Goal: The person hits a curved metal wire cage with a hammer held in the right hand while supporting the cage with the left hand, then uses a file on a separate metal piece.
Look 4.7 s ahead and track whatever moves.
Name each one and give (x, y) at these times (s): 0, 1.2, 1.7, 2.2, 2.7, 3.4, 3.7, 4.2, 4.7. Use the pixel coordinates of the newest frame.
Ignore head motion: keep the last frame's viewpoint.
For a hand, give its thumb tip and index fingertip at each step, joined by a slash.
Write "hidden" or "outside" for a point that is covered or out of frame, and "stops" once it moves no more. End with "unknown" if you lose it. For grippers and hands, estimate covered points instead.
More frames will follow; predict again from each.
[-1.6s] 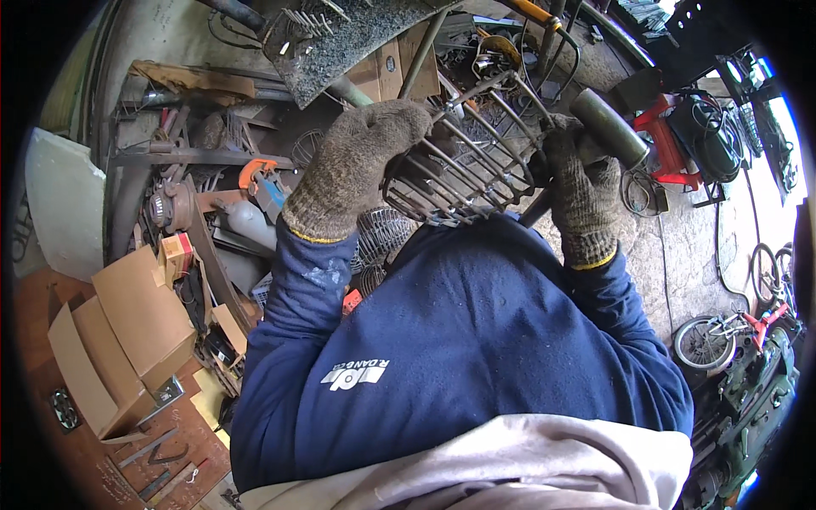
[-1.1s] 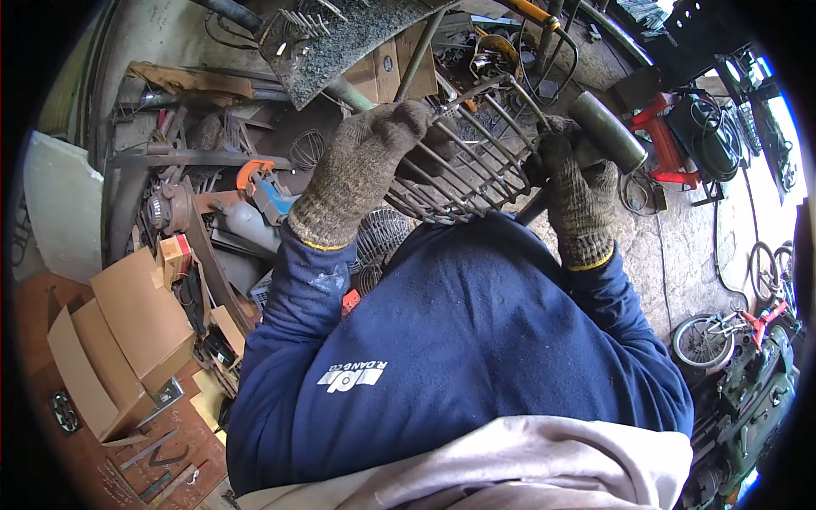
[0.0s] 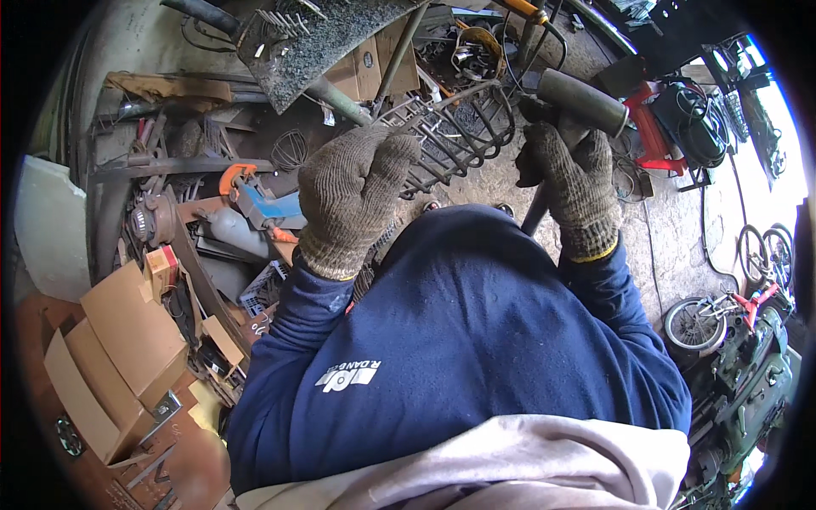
curved metal wire cage: (449, 136) (427, 111) (424, 106) (423, 121) (413, 121) (442, 136) (441, 137) (445, 154) (449, 139)
hammer with cylindrical metal head: (581, 103) (543, 150) (587, 149) (586, 131) (564, 108) (573, 119) (578, 134) (567, 152) (585, 129)
left hand: (410, 145)/(394, 135) (392, 113)/(378, 111) (376, 107)/(370, 109) (375, 122)/(367, 122) (338, 122)/(345, 127) (368, 127)/(369, 118) (404, 94)/(404, 97) (418, 116)/(429, 111) (397, 143)/(396, 114)
right hand: (532, 127)/(525, 109) (508, 157)/(506, 107) (525, 158)/(525, 109) (517, 149)/(523, 107) (529, 118)/(529, 86) (529, 125)/(527, 102) (528, 137)/(527, 111) (518, 157)/(522, 126) (544, 121)/(530, 118)

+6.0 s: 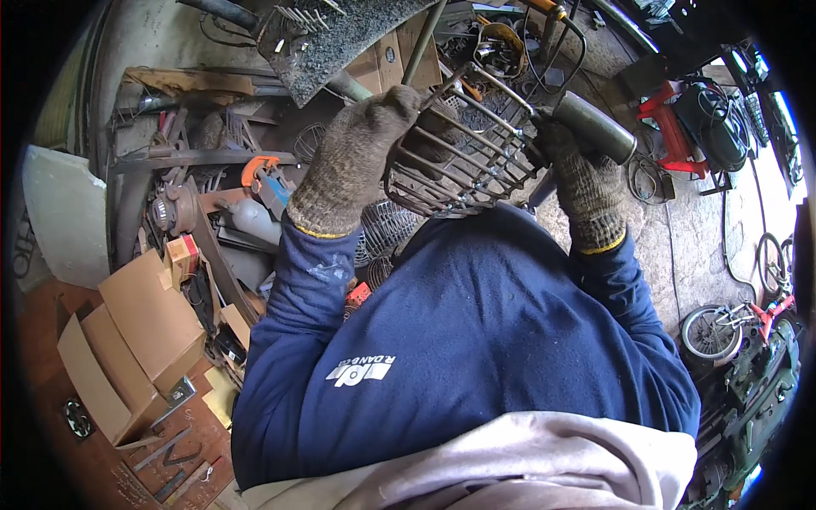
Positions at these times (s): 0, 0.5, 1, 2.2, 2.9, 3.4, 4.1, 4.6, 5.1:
curved metal wire cage: (464, 147) (485, 155) (483, 152) (456, 116) (425, 106) (421, 107) (429, 111) (425, 100) (469, 91)
hammer with cylindrical metal head: (594, 126) (586, 115) (589, 122) (604, 121) (584, 117) (571, 121) (575, 127) (579, 117) (597, 96)
left hand: (412, 116)/(421, 104) (449, 158)/(459, 99) (440, 154)/(447, 107) (333, 96)/(360, 90) (422, 111)/(445, 123) (432, 115)/(455, 130) (442, 119)/(464, 137) (413, 113)/(438, 129) (320, 114)/(363, 97)
right hand: (543, 130)/(545, 112) (544, 111)/(538, 107) (546, 116)/(543, 109) (587, 112)/(579, 100) (543, 131)/(539, 92) (522, 125)/(527, 90) (523, 133)/(531, 93) (509, 133)/(525, 86) (555, 103)/(534, 87)

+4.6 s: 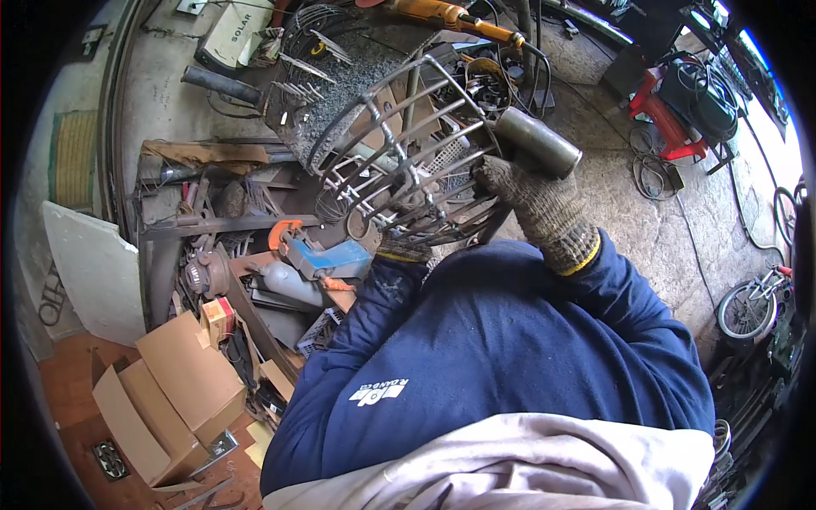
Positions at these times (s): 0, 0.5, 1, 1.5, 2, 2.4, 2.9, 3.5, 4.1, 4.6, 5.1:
curved metal wire cage: (408, 159) (442, 143) (484, 129) (497, 122) (508, 117) (509, 117) (502, 110) (480, 110) (444, 122) (428, 131) (429, 135)
hammer with cylindrical metal head: (538, 142) (561, 113) (506, 93) (506, 98) (513, 121) (513, 121) (522, 108) (536, 117) (564, 128) (558, 133) (559, 134)
left hand: (404, 171)/(428, 181) (322, 187)/(354, 168) (393, 192)/(391, 167) (424, 192)/(413, 165) (457, 196)/(450, 165) (458, 196)/(455, 167) (467, 200)/(450, 144) (392, 150)/(414, 139) (357, 148)/(369, 147) (387, 173)/(405, 168) (379, 179)/(402, 178)
right hand: (478, 174)/(487, 127) (525, 132)/(506, 121) (549, 125)/(517, 120) (535, 128)/(500, 125) (524, 126)/(488, 127) (519, 127)/(481, 127) (484, 180)/(469, 157) (524, 136)/(493, 132) (540, 126)/(520, 117) (517, 140)/(508, 130) (523, 142)/(513, 130)

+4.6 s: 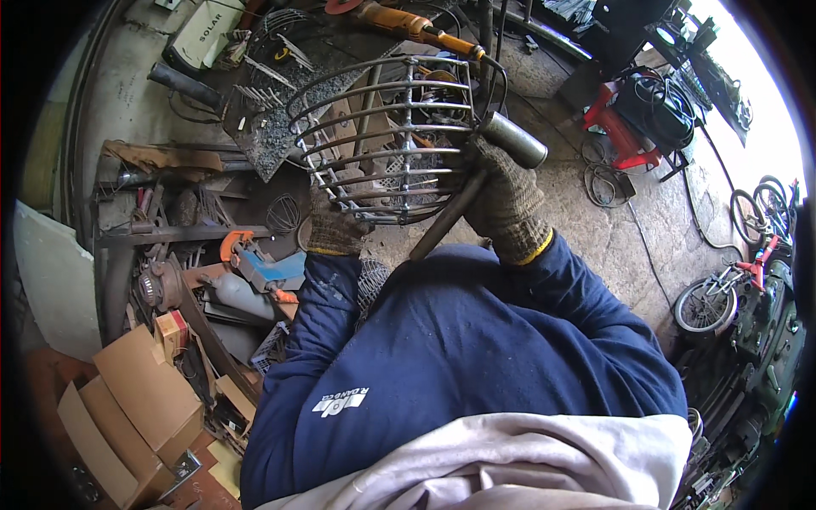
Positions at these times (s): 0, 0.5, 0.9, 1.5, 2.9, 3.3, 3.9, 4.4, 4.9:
curved metal wire cage: (385, 138) (386, 141) (388, 143) (388, 147) (419, 131) (413, 133) (394, 143) (380, 147) (379, 153)
hammer with cylindrical metal head: (514, 140) (515, 141) (516, 144) (519, 149) (529, 126) (530, 128) (525, 133) (518, 140) (516, 138)
left hand: (341, 179)/(360, 174) (334, 184)/(356, 184) (336, 185)/(358, 187) (337, 189)/(358, 195) (328, 166)/(348, 153) (324, 168)/(339, 165) (325, 176)/(340, 172) (333, 169)/(357, 164) (332, 166)/(364, 160)
right hand: (473, 147)/(465, 137) (479, 149)/(470, 138) (475, 152)/(467, 142) (481, 158)/(471, 150) (511, 121)/(484, 110) (509, 121)/(485, 119) (489, 141)/(476, 131) (484, 152)/(467, 134) (475, 147)/(460, 134)

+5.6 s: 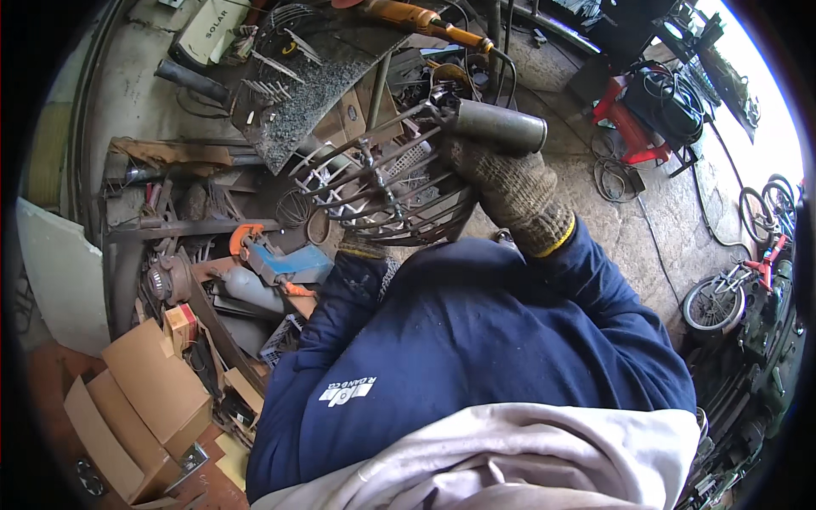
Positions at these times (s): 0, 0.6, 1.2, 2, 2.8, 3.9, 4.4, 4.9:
curved metal wire cage: (385, 176) (420, 208) (439, 198) (430, 151) (397, 137) (421, 168) (432, 173) (411, 156)
hammer with cylindrical metal head: (497, 126) (534, 116) (556, 164) (496, 159) (485, 142) (519, 129) (549, 154) (518, 155)
left hand: (342, 161)/(384, 153) (394, 209)/(370, 189) (401, 192)/(384, 194) (421, 183)/(407, 183) (399, 175)/(387, 174) (403, 196)/(389, 200) (422, 200)/(404, 203) (414, 183)/(393, 198)
right hand: (448, 151)/(440, 128) (492, 141)/(481, 110) (530, 176)/(522, 153) (485, 180)/(472, 151) (460, 175)/(448, 133) (492, 158)/(488, 117) (507, 174)/(499, 135) (473, 189)/(467, 144)

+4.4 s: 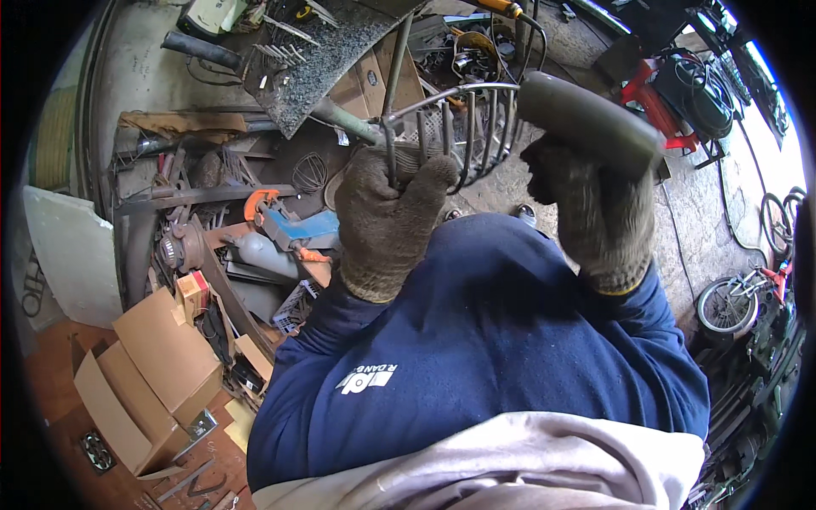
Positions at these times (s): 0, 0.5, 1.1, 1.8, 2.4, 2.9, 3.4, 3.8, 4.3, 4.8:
curved metal wire cage: (456, 134) (433, 114) (438, 128) (456, 136) (460, 138) (462, 143) (423, 110) (415, 105) (403, 100) (401, 95)
hammer with cylindrical metal head: (590, 122) (556, 119) (563, 73) (570, 83) (568, 122) (585, 86) (514, 133) (551, 152) (465, 125) (468, 113)
left hand: (444, 163)/(424, 165) (436, 144)/(412, 159) (401, 145)/(387, 156) (406, 122)/(397, 115) (398, 115)/(408, 116) (440, 182)/(453, 145) (451, 158)/(448, 136) (447, 155)/(439, 143) (438, 159)/(428, 143) (432, 159)/(425, 141)
right hand: (543, 140)/(534, 96) (503, 153)/(497, 101) (543, 84)/(534, 51) (539, 103)/(532, 86) (524, 143)/(523, 111) (550, 105)/(544, 81) (492, 144)/(478, 102) (482, 143)/(478, 86) (464, 143)/(445, 102) (475, 136)/(458, 104)

